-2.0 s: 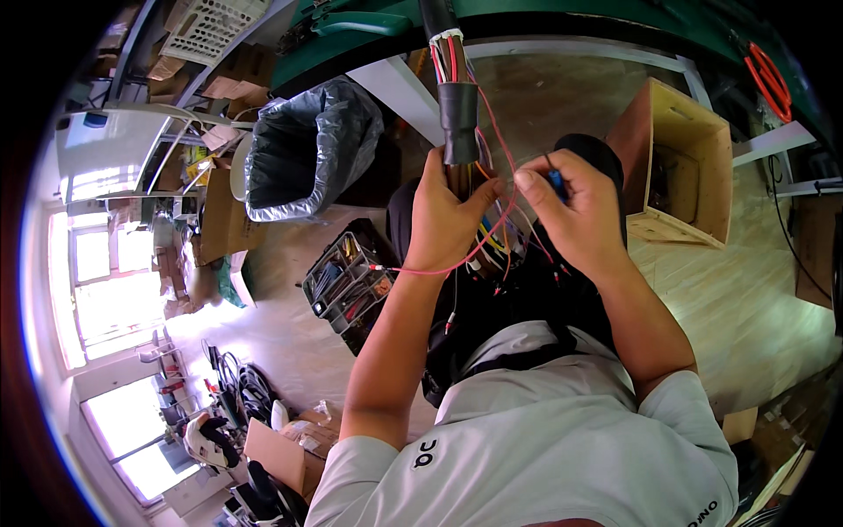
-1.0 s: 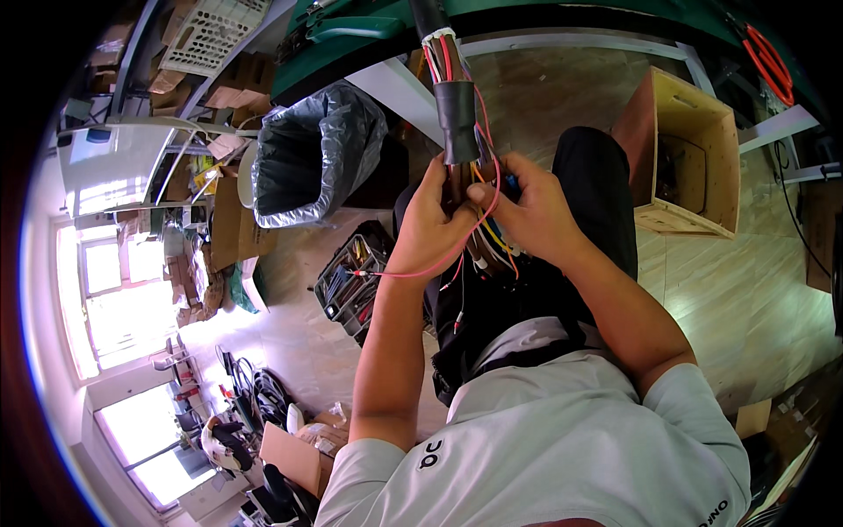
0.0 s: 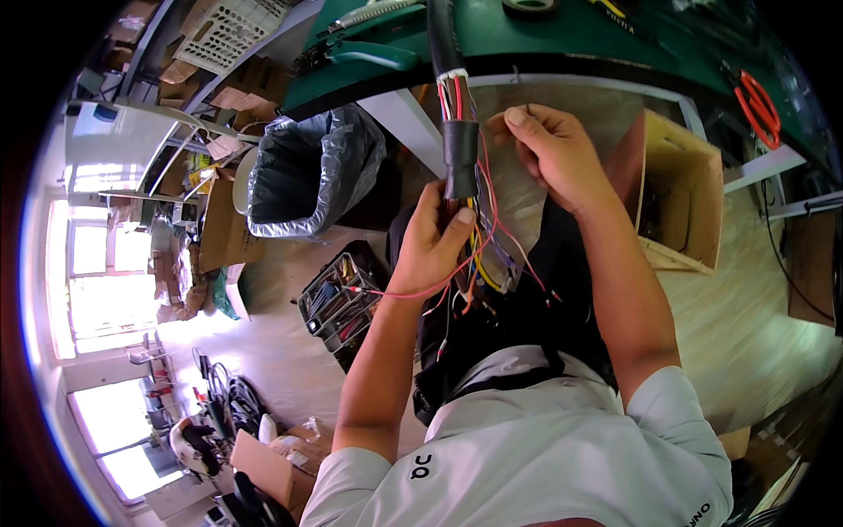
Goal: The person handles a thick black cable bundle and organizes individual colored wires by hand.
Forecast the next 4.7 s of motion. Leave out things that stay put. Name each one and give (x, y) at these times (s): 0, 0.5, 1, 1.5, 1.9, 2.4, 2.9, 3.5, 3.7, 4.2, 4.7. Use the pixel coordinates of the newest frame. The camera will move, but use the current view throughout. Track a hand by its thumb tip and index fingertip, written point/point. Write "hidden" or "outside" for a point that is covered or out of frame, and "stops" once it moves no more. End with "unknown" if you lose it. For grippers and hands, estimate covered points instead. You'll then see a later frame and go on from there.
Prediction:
small blue-handled pin tool: hidden hidden hidden (496, 157) (509, 153) (525, 165) (541, 177) (492, 263) (517, 274) (577, 230) (581, 231)
left hand: (468, 207)/(465, 194) (451, 169)/(483, 178) (426, 168)/(471, 203) (441, 176)/(478, 201) (418, 154)/(483, 179) (434, 144)/(485, 177) (440, 166)/(475, 170) (450, 214)/(467, 183) (465, 232)/(467, 185) (463, 229)/(444, 194) (445, 231)/(429, 231)
right hand: (514, 119)/(496, 133) (497, 115)/(491, 127) (469, 96)/(407, 99) (434, 106)/(421, 126) (431, 105)/(429, 130) (422, 109)/(435, 130) (474, 105)/(478, 138) (461, 262)/(455, 264) (502, 248)/(496, 253) (572, 208)/(557, 218) (573, 211)/(560, 226)

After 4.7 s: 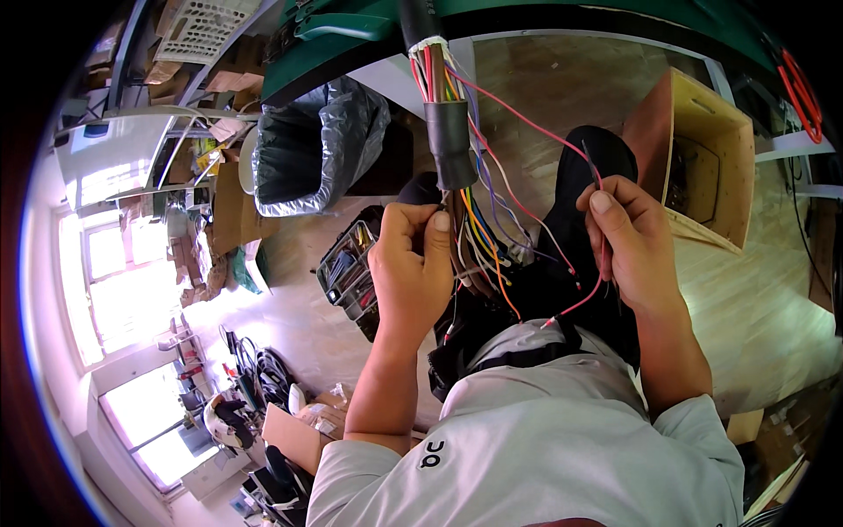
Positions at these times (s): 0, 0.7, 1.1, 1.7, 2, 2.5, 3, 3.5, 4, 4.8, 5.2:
thick black cable with colored wires: (449, 142) (448, 145) (444, 147) (441, 149) (443, 149) (418, 138) (428, 138) stops
small blue-handled pin tool: (602, 217) hidden hidden (609, 239) (604, 182) (609, 176) (617, 166) (619, 154) (532, 62) (483, 76) (478, 78)
left hand: (447, 215)/(430, 215) (448, 216)/(436, 218) (437, 221)/(427, 230) (443, 213)/(422, 189) (464, 193)/(453, 171) (432, 184)/(436, 184) (456, 193)/(440, 185) (431, 197)/(428, 190) (426, 195)/(428, 191) (437, 207)/(414, 202) (441, 201)/(406, 192)
right hand: (593, 194)/(579, 209) (576, 213)/(573, 226) (574, 213)/(570, 224) (597, 210)/(588, 220) (600, 174)/(582, 188) (626, 145)/(598, 154) (608, 148)/(572, 152) (614, 131)/(573, 138) outside (461, 80)/(476, 109) (448, 80)/(444, 100)

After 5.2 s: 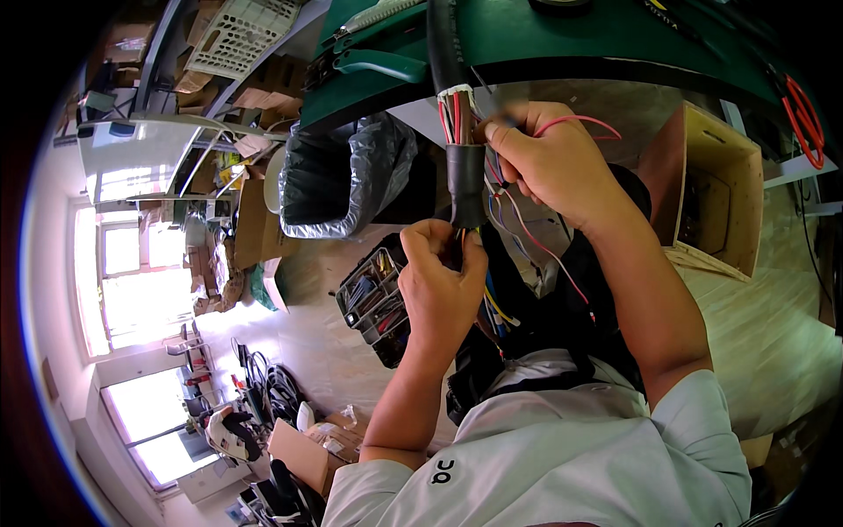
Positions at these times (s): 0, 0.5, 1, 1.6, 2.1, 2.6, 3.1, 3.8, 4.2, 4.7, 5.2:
thick black cable with colored wires: (465, 183) (466, 183) (467, 184) (466, 185) (467, 184) (465, 181) (460, 165) (468, 182) stops
small blue-handled pin tool: (511, 125) (516, 131) (559, 131) (536, 111) (523, 88) (571, 87) (548, 148) (714, 179) outside outside hidden
left hand: (471, 238)/(439, 227) (474, 234)/(448, 198) (475, 229)/(450, 200) (473, 229)/(449, 202) (473, 231)/(449, 200) (447, 212)/(433, 188) (504, 198)/(509, 207) (408, 251)/(413, 257) (419, 276)/(427, 279) (505, 277)/(496, 265) (467, 233)/(438, 203)
right hand: (484, 126)/(479, 145) (486, 134)/(482, 151) (511, 91)/(498, 109) (501, 84)/(490, 87) (493, 97)/(493, 102) (531, 99)/(519, 103) (509, 177)/(508, 172) (679, 189)/(642, 176) (590, 3)/outside (506, 276)/(502, 259) (521, 68)/(511, 76)

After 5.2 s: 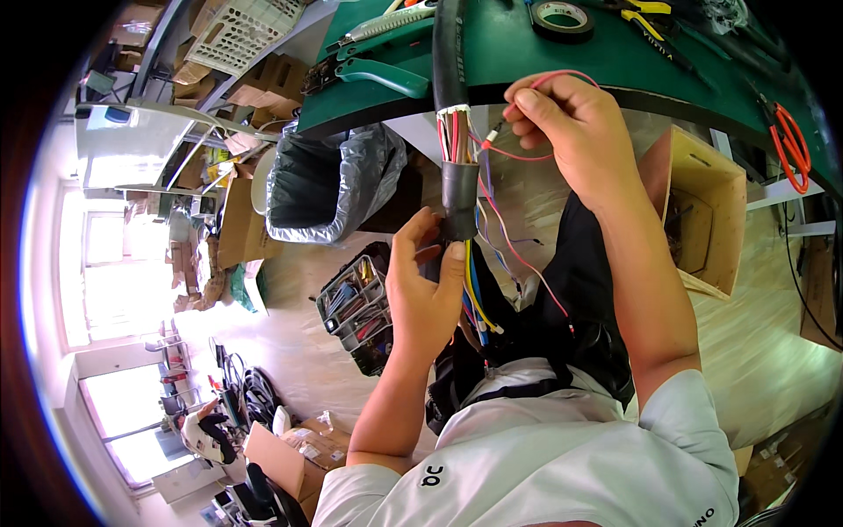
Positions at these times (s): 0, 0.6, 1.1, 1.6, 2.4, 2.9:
left hand: (457, 245)/(431, 215) (462, 249)/(446, 219) (462, 245)/(449, 220) (470, 241)/(451, 223) stops
right hand: (523, 91)/(512, 97) (479, 138)/(493, 148) (479, 147)/(492, 157) (481, 133)/(498, 136) (481, 150)/(493, 155) (479, 148)/(486, 150)

